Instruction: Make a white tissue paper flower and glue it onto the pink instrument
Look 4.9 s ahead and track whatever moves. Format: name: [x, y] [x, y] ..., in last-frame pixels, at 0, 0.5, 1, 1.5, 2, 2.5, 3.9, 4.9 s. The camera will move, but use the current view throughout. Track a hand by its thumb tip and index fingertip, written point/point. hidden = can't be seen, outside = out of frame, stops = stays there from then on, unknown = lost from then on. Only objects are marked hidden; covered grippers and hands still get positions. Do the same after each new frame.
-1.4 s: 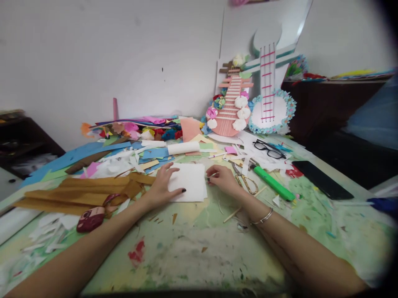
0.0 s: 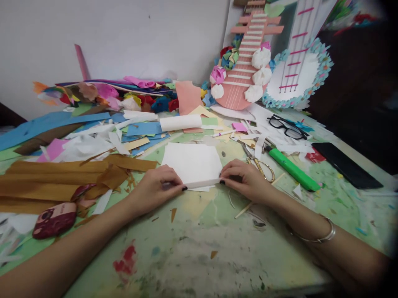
left hand: [184, 186]/[181, 191] [180, 181]/[175, 187] [180, 181]/[172, 187] [180, 180]/[170, 187] [179, 177]/[171, 186] [179, 179]/[167, 186] [179, 177]/[167, 185] [185, 184]/[199, 181]
right hand: [223, 180]/[220, 184] [223, 175]/[225, 178] [222, 175]/[224, 177] [223, 175]/[224, 177] [222, 173]/[225, 177] [222, 173]/[224, 176] [222, 172]/[224, 176] [218, 176]/[211, 174]

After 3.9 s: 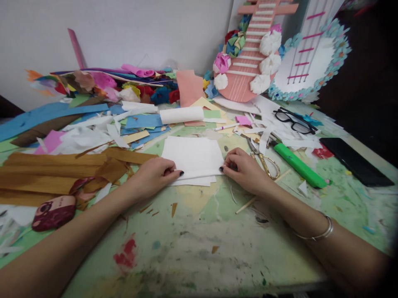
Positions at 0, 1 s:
left hand: [180, 172]/[167, 179] [186, 179]/[201, 175]
right hand: [224, 167]/[227, 171] [221, 171]/[213, 169]

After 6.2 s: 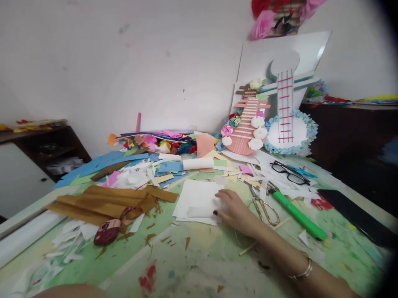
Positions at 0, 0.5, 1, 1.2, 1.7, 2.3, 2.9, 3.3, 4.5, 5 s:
white tissue paper sheet: [201, 201] [204, 202] [209, 191] [214, 199] [210, 181] [205, 172] [214, 186] [216, 185] [207, 222] [206, 221]
gold-handled scissors: [261, 204] [261, 204] [261, 204] [264, 205] [265, 200] [247, 215] [252, 215] [252, 213] [242, 225] [236, 222]
right hand: [219, 210]/[216, 198] [223, 209]/[221, 200] [249, 197]/[243, 194] [253, 204]/[256, 200] [256, 201]/[258, 193] [250, 205]/[236, 207] [248, 208]/[229, 204] [251, 212]/[230, 204] [258, 242]/[227, 227] [241, 230]/[227, 224]

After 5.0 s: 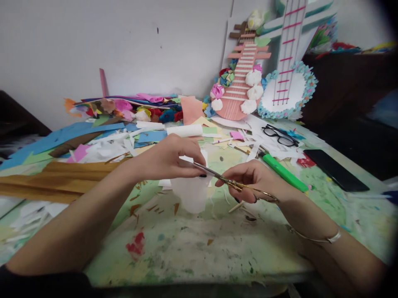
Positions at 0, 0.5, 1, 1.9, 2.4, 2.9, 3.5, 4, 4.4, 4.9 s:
white tissue paper sheet: [192, 187] [192, 168] [189, 163] [190, 161] [194, 157] [195, 160] [196, 159] [200, 166] stops
gold-handled scissors: [234, 184] [237, 176] stops
left hand: [204, 174]/[207, 175] [169, 156]/[179, 154] [169, 140]/[169, 140] [181, 138]/[184, 123] [188, 145]/[182, 142] [191, 149]/[178, 144] [191, 146]/[178, 142] [198, 154]/[185, 150] stops
right hand: [232, 192]/[217, 188] [249, 188]/[220, 179] [251, 186]/[223, 175] [251, 184]/[225, 167] [251, 183]/[224, 165] [253, 184]/[225, 165] [243, 187]/[227, 165] [260, 186]/[229, 166] [255, 185]/[229, 165] [250, 185]/[230, 167]

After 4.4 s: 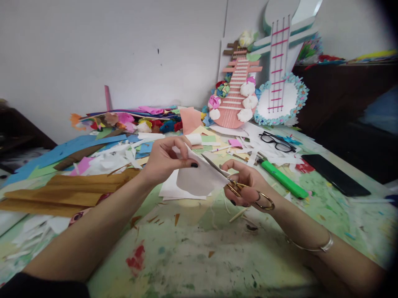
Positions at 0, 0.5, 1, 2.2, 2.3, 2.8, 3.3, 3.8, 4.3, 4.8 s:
white tissue paper sheet: [200, 175] [198, 177] [197, 175] [200, 175] [200, 175] [200, 177] [202, 180] [203, 181] [201, 180] [202, 186]
left hand: [197, 164]/[184, 160] [197, 163]/[183, 159] [193, 156]/[187, 136] [194, 163]/[192, 147] [194, 163]/[191, 148] [194, 163]/[192, 150] [201, 171]/[199, 158] [200, 172]/[199, 159] [197, 166]/[195, 162] [199, 172]/[199, 167]
right hand: [250, 194]/[227, 174] [245, 194]/[228, 176] [246, 195]/[224, 176] [240, 195]/[222, 174] [242, 194]/[222, 174] [243, 198]/[218, 174] [245, 196]/[215, 177] [241, 197]/[215, 176] [242, 198]/[214, 174] [248, 199]/[212, 175]

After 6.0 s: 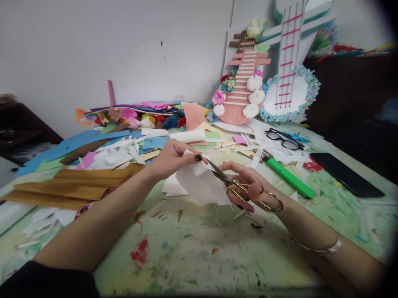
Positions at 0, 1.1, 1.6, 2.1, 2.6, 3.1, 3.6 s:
white tissue paper sheet: [203, 181] [205, 187] [204, 186] [203, 180] [202, 176] [207, 178] [211, 184]
left hand: [202, 158]/[203, 162] [207, 171]/[208, 171] [206, 172]/[207, 172] [201, 179]/[202, 172] [201, 166]/[205, 163] [206, 170]/[207, 165] [210, 176]/[213, 175]
right hand: [254, 189]/[220, 174] [252, 195]/[218, 173] [250, 197]/[218, 174] [249, 192]/[219, 175] [255, 199]/[215, 178] [261, 193]/[226, 181] [264, 191]/[223, 175]

